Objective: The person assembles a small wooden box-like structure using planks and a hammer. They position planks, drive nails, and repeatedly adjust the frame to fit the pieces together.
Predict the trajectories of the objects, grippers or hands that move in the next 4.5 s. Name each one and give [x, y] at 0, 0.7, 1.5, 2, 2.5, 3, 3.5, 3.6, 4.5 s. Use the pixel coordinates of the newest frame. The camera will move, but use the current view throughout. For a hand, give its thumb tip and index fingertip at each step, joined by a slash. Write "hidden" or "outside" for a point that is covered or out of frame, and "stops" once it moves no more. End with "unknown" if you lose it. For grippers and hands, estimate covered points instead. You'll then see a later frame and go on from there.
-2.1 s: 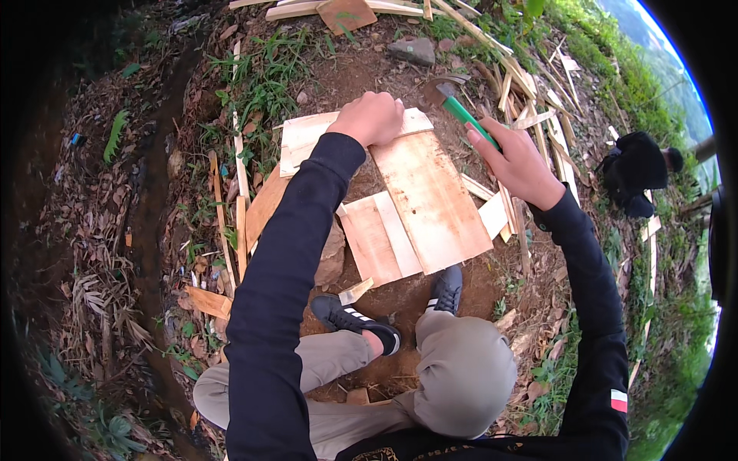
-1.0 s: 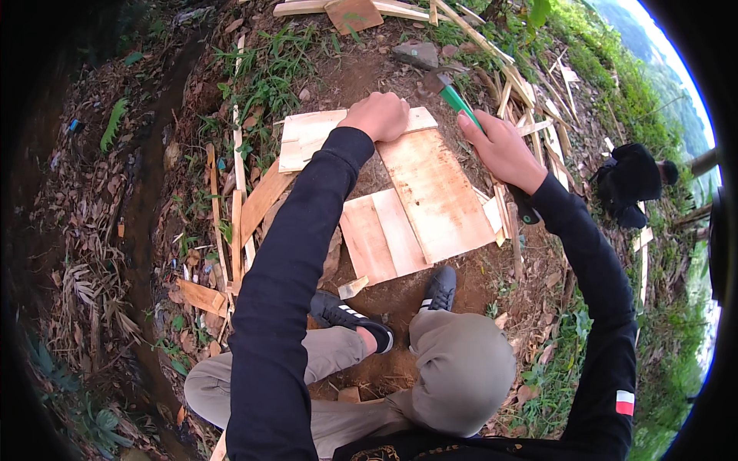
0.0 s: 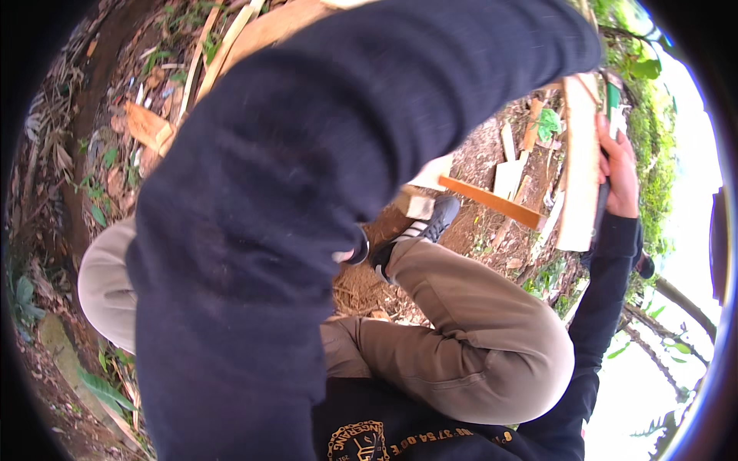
green-handled claw hammer: [612, 127] [627, 149] [646, 128] [624, 126] [656, 128] [616, 118] [657, 125] [605, 118] [598, 102]
wooden box-like frame: [519, 184] [506, 132] [504, 130] [500, 131] [503, 131] [501, 132] [500, 131] [500, 131] [485, 113]
left hand: [585, 47]/[558, 36] [573, 55]/[528, 42] [574, 51]/[531, 42] [570, 48]/[527, 38] [568, 46]/[526, 41] [565, 44]/[524, 39] [561, 41]/[521, 38] [562, 42]/[522, 38] outside
right hand: [600, 119]/[595, 124] [629, 148]/[615, 153] [637, 135]/[627, 151] [629, 133]/[622, 146] [639, 134]/[628, 139] [630, 128]/[623, 140] [635, 129]/[627, 139] [612, 128]/[609, 139] [578, 90]/[594, 107]

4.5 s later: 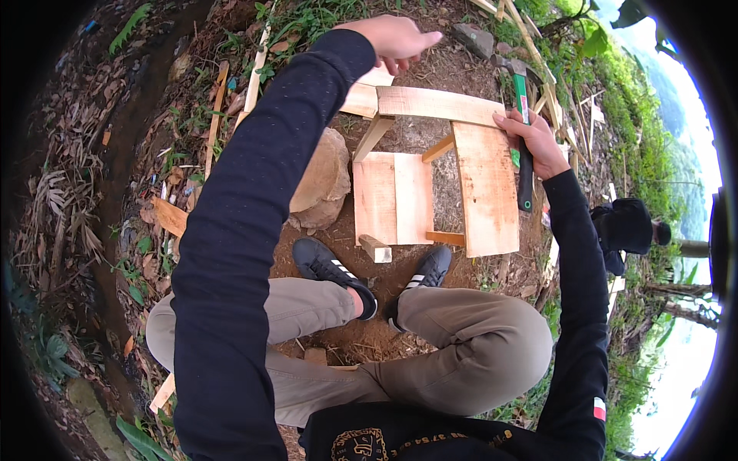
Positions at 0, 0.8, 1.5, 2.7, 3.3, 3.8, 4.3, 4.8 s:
green-handled claw hammer: [522, 121] [580, 177] [508, 200] [497, 260] [466, 208] [469, 210] [455, 216] [447, 209]
wooden box-like frame: [436, 173] [465, 127] [427, 133] [442, 208] [452, 199] [459, 204] [464, 210] [435, 214]
left hand: [446, 47]/[419, 62] [442, 132]/[436, 82] [395, 121]/[387, 122] [394, 165]/[383, 160] [385, 208]/[377, 204] [419, 219]/[400, 201] [416, 201]/[399, 201] [412, 198]/[397, 194]
right hand: [502, 120]/[521, 128] [562, 186]/[557, 167] [474, 214]/[497, 213] [496, 240]/[497, 245] [482, 171]/[483, 175] [486, 168]/[487, 173] [480, 171]/[481, 178] [477, 178]/[478, 185]

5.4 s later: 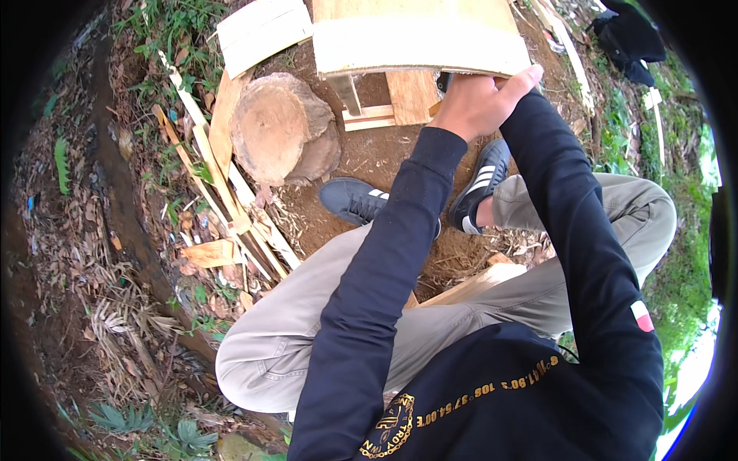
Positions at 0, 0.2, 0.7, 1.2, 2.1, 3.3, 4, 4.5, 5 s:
green-handled claw hammer: [444, 81] [445, 80] hidden hidden [520, 93] [585, 123] [669, 133] [632, 146] [632, 132]
wooden box-like frame: [415, 52] [415, 55] [376, 46] [395, 23] [404, 19] [408, 16] [404, 19] [409, 24] [429, 21]
left hand: [528, 72]/[523, 72] [535, 80]/[522, 78] [380, 88]/[389, 90] [504, 89]/[493, 86] [479, 99]/[463, 107] [502, 84]/[495, 69] [499, 86]/[493, 74] [500, 82]/[490, 83] [502, 87]/[497, 80]
right hand: [464, 27]/[471, 37] [461, 25]/[469, 36] [445, 17]/[453, 29] [425, 6]/[430, 19] [511, 99]/[516, 99] [586, 193]/[591, 193] [648, 202]/[645, 209] [616, 201]/[608, 216] [625, 193]/[619, 201]

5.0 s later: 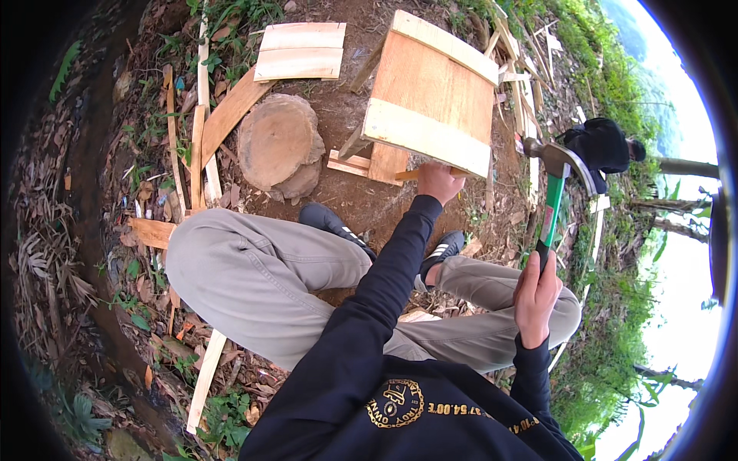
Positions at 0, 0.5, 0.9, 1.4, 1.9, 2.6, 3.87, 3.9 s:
green-handled claw hammer: [550, 213] [526, 216] [508, 219] [553, 229] [509, 216] [506, 216] [543, 221] [544, 221]
wooden box-like frame: [427, 104] [424, 102] [427, 103] [427, 103] [423, 103] [425, 103] [456, 109] [458, 113]
left hand: [461, 170]/[459, 163] [463, 168]/[454, 167] [464, 169]/[458, 165] [458, 172]/[455, 164] [458, 171]/[455, 164] [460, 171]/[454, 167] [461, 31]/[443, 41] [463, 31]/[446, 41]
right hand: [536, 253]/[531, 260] [517, 251]/[517, 256] [509, 255]/[509, 258] [515, 254]/[512, 259] [500, 253]/[500, 259] [501, 253]/[504, 257] [515, 239]/[510, 254] [515, 239]/[509, 253]

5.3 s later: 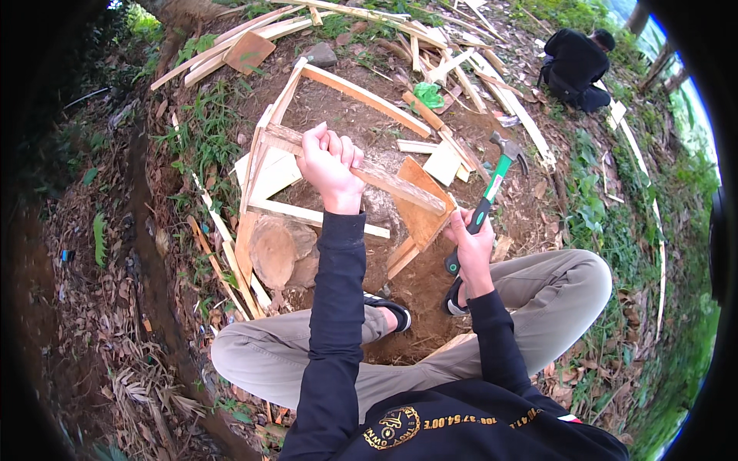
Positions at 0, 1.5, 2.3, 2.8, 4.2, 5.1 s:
green-handled claw hammer: [489, 194] [432, 220] [437, 208] [475, 192] [454, 206] [476, 145]
wooden box-like frame: [340, 167] [330, 160] [343, 161] [346, 162] [356, 160] [321, 135]
left hand: [316, 124]/[320, 150] [390, 180]/[389, 190] [413, 198]/[406, 203] [410, 194]/[407, 201] [417, 192]/[413, 187] [391, 145]/[391, 158]
right hand: [454, 214]/[464, 221] [404, 226]/[414, 228] [417, 223]/[422, 227] [477, 226]/[481, 234] [475, 236]/[488, 235] [476, 186]/[477, 196]

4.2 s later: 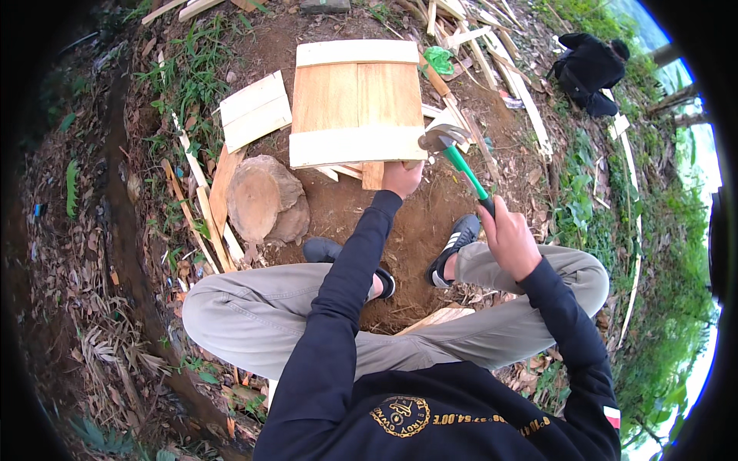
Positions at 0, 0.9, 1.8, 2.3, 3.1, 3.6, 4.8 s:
green-handled claw hammer: [467, 175] [505, 117] [242, 134] [240, 153] [422, 106] [340, 69] [163, 9]
wooden box-like frame: [357, 109] [333, 73] [63, 205] [72, 221] [167, 140] [167, 137] [172, 132]
round log stump: [266, 199] [266, 199] [266, 199] [268, 204] [308, 171] stops
left hand: [420, 154]/[415, 147] [411, 98]/[408, 112] [38, 146]/[41, 180] [51, 159]/[54, 189] [238, 99]/[243, 113] [244, 97]/[246, 118] [246, 94]/[250, 113]
right hand: [486, 210]/[497, 212] [499, 159]/[495, 170] [239, 168]/[258, 152] [256, 174]/[260, 162] [406, 132]/[409, 146] [374, 109]/[398, 111] [193, 25]/[252, 12]

